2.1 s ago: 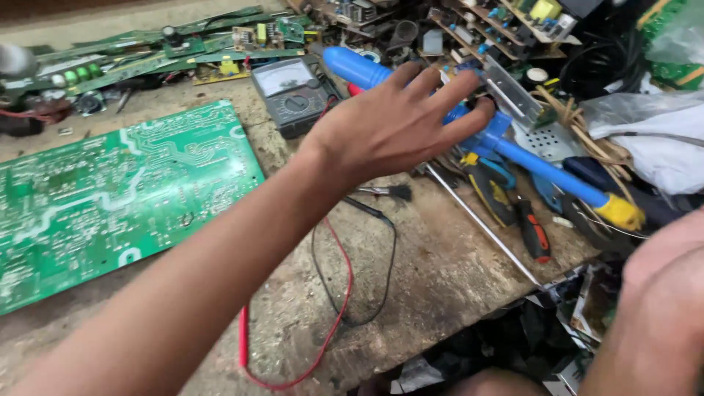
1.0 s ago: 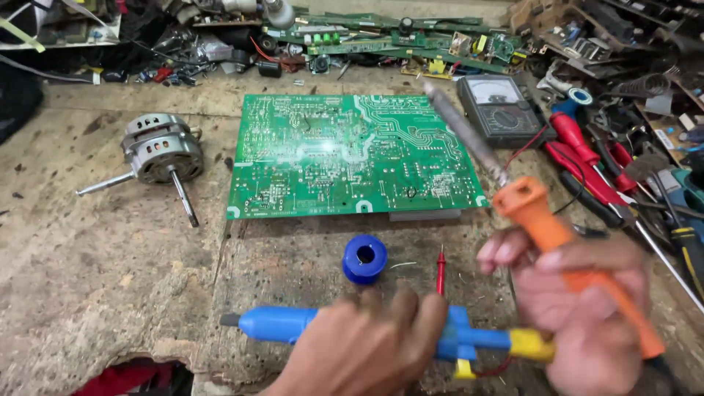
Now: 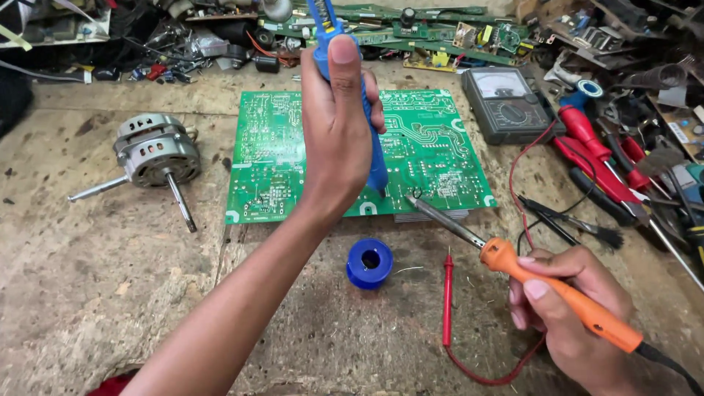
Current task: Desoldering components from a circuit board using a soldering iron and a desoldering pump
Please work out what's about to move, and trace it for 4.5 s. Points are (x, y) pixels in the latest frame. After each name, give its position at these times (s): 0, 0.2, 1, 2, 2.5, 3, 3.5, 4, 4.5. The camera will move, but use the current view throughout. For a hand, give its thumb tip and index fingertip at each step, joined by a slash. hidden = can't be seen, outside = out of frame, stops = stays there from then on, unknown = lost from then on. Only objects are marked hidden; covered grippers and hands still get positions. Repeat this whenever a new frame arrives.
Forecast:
blue desoldering pump: (339, 64) (334, 69) (333, 89) (335, 89) (332, 86) (333, 87) (338, 99) (331, 91) (408, 319)
orange-handled soldering iron: (508, 260) (502, 261) (483, 276) (482, 282) (478, 285) (477, 284) (478, 283) (492, 288) (673, 219)
left hand: (340, 49)/(356, 69) (325, 56)/(350, 75) (351, 66)/(354, 77) (346, 70)/(360, 91) (339, 72)/(355, 84) (340, 72)/(358, 89) (334, 88)/(359, 100) (327, 79)/(356, 96) (404, 304)/(382, 311)
right hand: (532, 282)/(526, 274) (524, 285)/(518, 276) (499, 305)/(496, 294) (495, 320)/(493, 302) (490, 323)/(489, 308) (491, 323)/(490, 308) (491, 323)/(490, 308) (505, 331)/(495, 308) outside/(702, 257)

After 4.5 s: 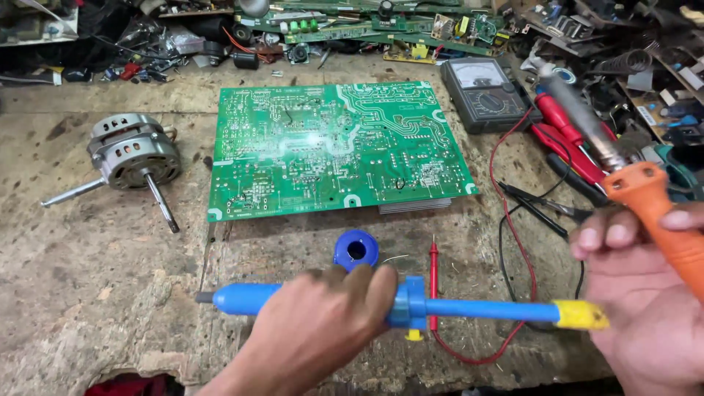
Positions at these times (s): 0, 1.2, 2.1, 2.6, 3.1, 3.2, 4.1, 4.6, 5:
blue desoldering pump: (396, 304) (355, 273) (242, 255) (215, 58) (289, 57) (305, 60) (329, 65) (318, 63) (265, 85)
orange-handled soldering iron: (640, 192) (683, 209) (532, 243) (479, 263) (471, 271) (467, 272) (457, 280) (458, 280) (522, 232)
blue solder wire spool: (356, 252) (364, 237) (321, 248) (255, 264) stops
left hand: (391, 290)/(370, 298) (327, 265)/(342, 258) (307, 297)/(234, 258) (228, 33)/(256, 62) (307, 28)/(314, 49) (326, 36)/(328, 43) (350, 48)/(350, 63) (321, 38)/(339, 61) (198, 48)/(280, 69)
right hand: outside/(667, 227) outside/(679, 249) (569, 282)/(564, 257) (505, 291)/(496, 281) (491, 306)/(484, 290) (486, 312)/(480, 294) (470, 320)/(464, 311) (472, 320)/(469, 314) (530, 283)/(523, 266)

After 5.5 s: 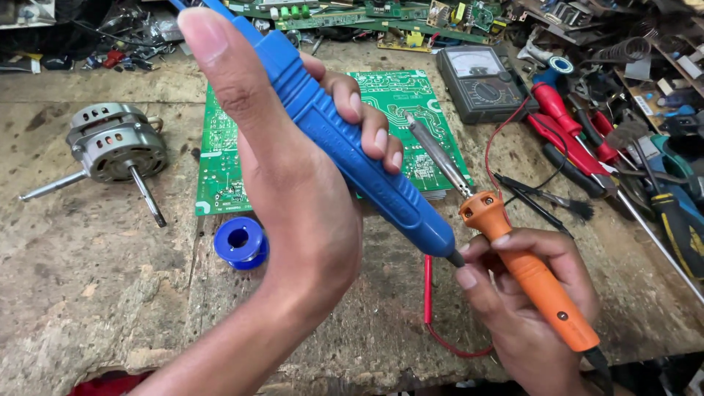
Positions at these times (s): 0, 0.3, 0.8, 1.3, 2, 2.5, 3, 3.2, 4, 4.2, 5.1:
blue desoldering pump: (297, 90) (298, 95) (193, 67) (254, 60) (256, 66) (266, 70) (284, 71) (286, 71) (294, 73) (295, 74) (280, 44)
orange-handled soldering iron: (488, 217) (478, 223) (496, 228) (464, 253) (458, 262) (446, 272) (443, 276) (442, 276) (441, 276) (440, 276) (502, 254)
right hand: (468, 275)/(504, 246) (462, 274)/(495, 253) (484, 272)/(510, 264) (480, 292)/(462, 280) (482, 296)/(459, 292) (462, 315)/(443, 312) (458, 320)/(441, 316) (458, 322)/(442, 321) (454, 320)/(442, 323) (453, 320)/(442, 323) (523, 306)/(495, 295)

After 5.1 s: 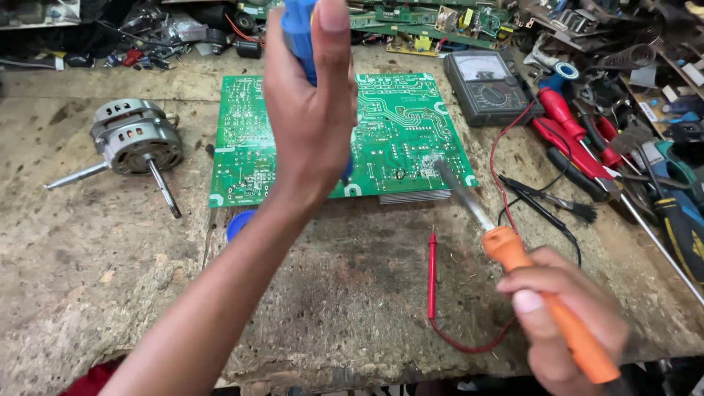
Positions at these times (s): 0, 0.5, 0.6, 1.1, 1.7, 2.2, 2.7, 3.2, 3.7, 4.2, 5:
blue desoldering pump: (306, 44) (394, 297) (399, 307) (409, 356) (364, 148) (436, 50) (414, 48) (417, 55) (432, 57) (442, 53) (466, 58)
orange-handled soldering iron: (506, 249) (651, 199) (589, 207) (486, 276) (591, 223) (562, 246) (556, 250) (539, 260) (536, 266) (546, 260) (549, 258)
left hand: (333, 21)/(333, 44) (385, 276)/(376, 277) (391, 283)/(381, 296) (421, 318)/(419, 348) (409, 170)/(368, 178) (470, 24)/(447, 56) (445, 18)/(429, 47) (459, 29)/(432, 58) (472, 30)/(451, 50) (483, 32)/(451, 56) (502, 36)/(478, 59)
right hand: (525, 298)/(499, 288) outside/(670, 239) (670, 272)/(617, 252) (531, 336)/(507, 333) (633, 248)/(620, 230) (599, 272)/(600, 266) (587, 279)/(591, 276) (557, 300)/(559, 289) (543, 307)/(549, 301) (564, 303)/(563, 289) (569, 298)/(570, 289)

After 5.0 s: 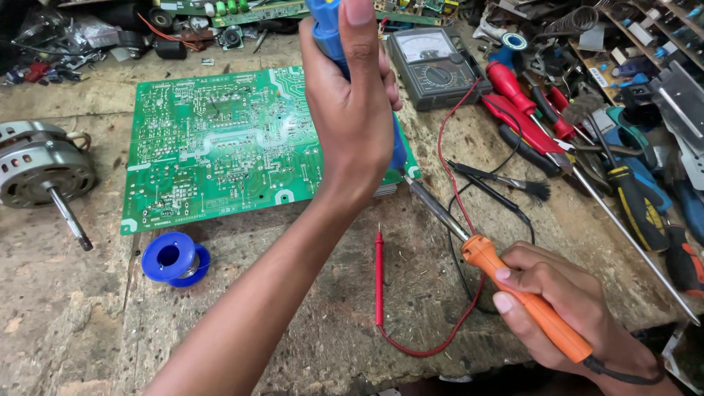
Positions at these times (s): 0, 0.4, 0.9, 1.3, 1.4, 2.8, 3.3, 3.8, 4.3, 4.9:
blue desoldering pump: (337, 44) (338, 49) (337, 60) (332, 64) (346, 33) (350, 335) (184, 215) (161, 217) (170, 213) (138, 185)
orange-handled soldering iron: (483, 255) (483, 256) (481, 255) (480, 260) (489, 259) (554, 227) (499, 231) (493, 233) (492, 236) (488, 239)
left hand: (356, 14)/(362, 43) (359, 21)/(364, 43) (354, 37)/(363, 55) (346, 44)/(363, 67) (379, 7)/(384, 36) (368, 316)/(341, 316) (205, 218)/(205, 239) (174, 223)/(191, 235) (181, 215)/(197, 232) (117, 185)/(170, 201)
right hand: (503, 298)/(506, 287) (501, 301)/(506, 289) (501, 301)/(506, 289) (496, 306)/(507, 299) (509, 308)/(503, 284) (629, 299)/(584, 266) (534, 258)/(526, 246) (527, 261)/(520, 250) (525, 271)/(517, 254) (514, 277)/(507, 259)

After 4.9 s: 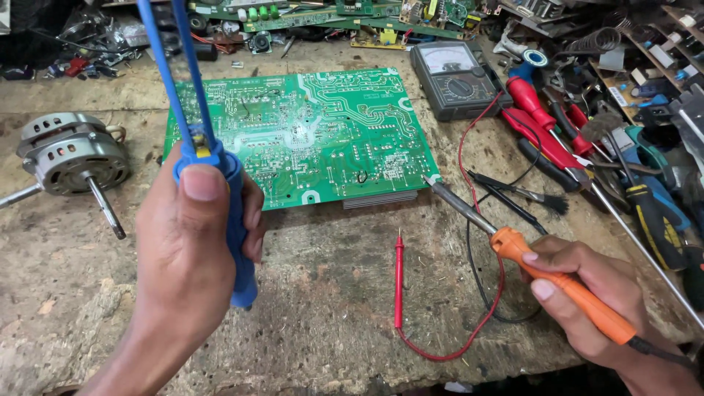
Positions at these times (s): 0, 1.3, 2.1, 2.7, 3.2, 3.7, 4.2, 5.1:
blue desoldering pump: (209, 174) (416, 18) (409, 31) (400, 35) (371, 217) (339, 368) (343, 362) (316, 317)
orange-handled soldering iron: (513, 246) (516, 251) (513, 251) (509, 251) outside (519, 247) (529, 292) (523, 242)
left hand: (202, 171)/(228, 192) outside/(432, 37) (431, 2)/(428, 41) (420, 6)/(420, 52) (356, 216)/(345, 209) (333, 341)/(321, 368) (348, 334)/(329, 345) (334, 329)/(304, 298)
right hand: (539, 284)/(531, 267) (537, 295)/(532, 284) (534, 294)/(536, 285) (532, 296)/(526, 282) outside (586, 327)/(554, 302) (522, 319)/(506, 316) (559, 275)/(555, 262)

